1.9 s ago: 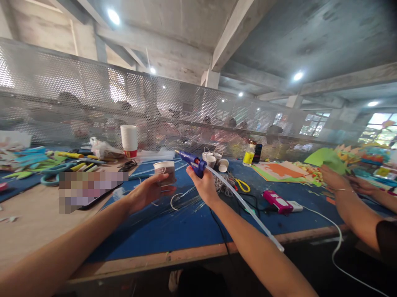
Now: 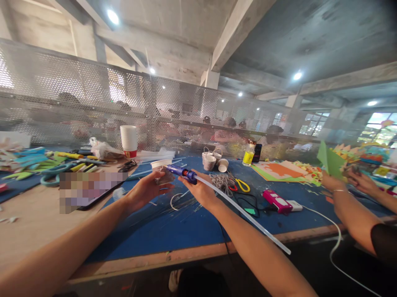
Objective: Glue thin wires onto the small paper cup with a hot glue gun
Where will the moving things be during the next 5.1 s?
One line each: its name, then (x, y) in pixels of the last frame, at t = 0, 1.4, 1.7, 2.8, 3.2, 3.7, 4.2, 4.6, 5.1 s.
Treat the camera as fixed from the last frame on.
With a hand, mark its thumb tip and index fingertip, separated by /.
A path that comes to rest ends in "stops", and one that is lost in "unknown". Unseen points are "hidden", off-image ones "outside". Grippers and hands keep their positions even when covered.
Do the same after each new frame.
blue hot glue gun: (187, 174) (189, 172) (189, 172) (190, 171) (190, 171) (191, 171) (190, 170) (200, 163) (188, 180)

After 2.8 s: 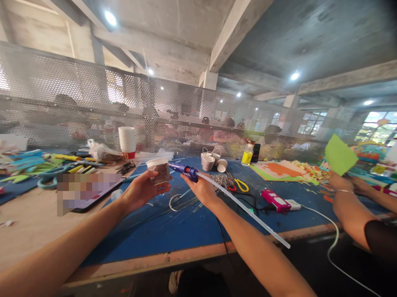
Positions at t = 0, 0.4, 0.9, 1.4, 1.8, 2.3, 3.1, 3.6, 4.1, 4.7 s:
small paper cup: (159, 171) (158, 171) (159, 170) (158, 170) (160, 172) (163, 174) (168, 174) (168, 176) stops
blue hot glue gun: (188, 172) (188, 172) (189, 171) (188, 171) (198, 164) (187, 180) (189, 188) stops
thin grey wire: hidden hidden hidden hidden hidden hidden (174, 184) (180, 181) (183, 177) (183, 176)
left hand: (159, 174)/(167, 169) (158, 174)/(167, 167) (157, 174)/(167, 168) (158, 174)/(167, 169) (161, 175)/(168, 170) (163, 176)/(170, 173) (173, 180)/(177, 173) (171, 177)/(177, 172) stops
right hand: (182, 176)/(187, 176) (182, 175)/(187, 176) (182, 175)/(188, 176) (181, 176)/(187, 176) (191, 169)/(194, 169) (184, 183)/(189, 190) (169, 187)/(178, 185) (183, 178)/(184, 177) (185, 172)/(187, 174) (187, 169)/(188, 172)

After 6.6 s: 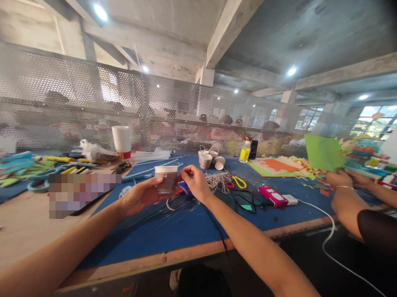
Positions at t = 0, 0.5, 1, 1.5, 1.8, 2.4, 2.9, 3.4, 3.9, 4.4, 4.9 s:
left hand: (164, 178)/(176, 175) (163, 179)/(176, 176) (163, 180)/(176, 176) (164, 180)/(177, 177) (164, 180)/(177, 176) (164, 175)/(175, 175) (171, 181)/(177, 178) (169, 182)/(177, 179) stops

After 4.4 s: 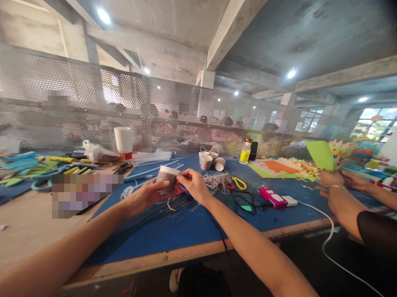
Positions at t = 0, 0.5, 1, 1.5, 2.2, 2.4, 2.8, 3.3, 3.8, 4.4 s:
small paper cup: (167, 179) (167, 179) (166, 177) (165, 176) (163, 175) (162, 175) (163, 174) (163, 174) (164, 175) (159, 172)
blue hot glue gun: (184, 191) (184, 191) (184, 191) (184, 191) (184, 191) (182, 187) (180, 186) (179, 186) (183, 171) (186, 159)
left hand: (170, 182)/(177, 179) (169, 183)/(177, 180) (167, 179)/(176, 178) (168, 178)/(175, 178) (166, 179)/(171, 177) (165, 178)/(169, 177) (164, 178)/(169, 176) (163, 178)/(170, 176) (162, 179)/(171, 175) (159, 175)/(167, 172)
right hand: (177, 177)/(180, 179) (177, 177)/(180, 178) (174, 179)/(177, 180) (173, 183)/(168, 182) (186, 179)/(189, 180) (184, 185)/(193, 191) (183, 186)/(188, 189) (178, 191)/(186, 189) (187, 177)/(192, 174) (189, 167)/(191, 165)

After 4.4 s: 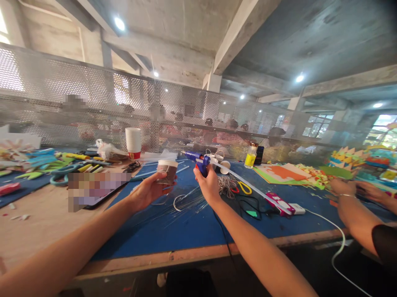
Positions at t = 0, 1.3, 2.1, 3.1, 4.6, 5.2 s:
blue hot glue gun: (200, 162) (190, 173) stops
left hand: (166, 175)/(174, 173) (165, 174)/(172, 170) (166, 175)/(172, 171) (164, 174)/(171, 170) (160, 172)/(170, 168) (159, 170)/(170, 167)
right hand: (196, 169)/(198, 167) (183, 178)/(187, 179) (183, 178)/(188, 180) (184, 178)/(190, 179) stops

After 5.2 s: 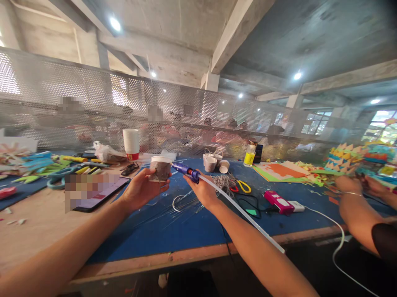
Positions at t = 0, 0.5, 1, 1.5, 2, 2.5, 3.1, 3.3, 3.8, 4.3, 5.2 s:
small paper cup: (161, 169) (161, 169) (166, 172) (167, 175) (170, 178) (171, 180) stops
blue hot glue gun: (190, 172) (196, 166) (191, 177) (189, 188) stops
thin grey wire: hidden hidden hidden (169, 175) (177, 184) (181, 179) (183, 179) stops
left hand: (157, 171)/(168, 167) (158, 172)/(167, 168) (165, 176)/(172, 172) (169, 179)/(176, 173) (175, 183)/(181, 177) stops
right hand: (185, 177)/(190, 177) (189, 172)/(191, 175) (189, 182)/(194, 187) (186, 177)/(187, 179) (177, 185)/(179, 185) (183, 177)/(184, 179) stops

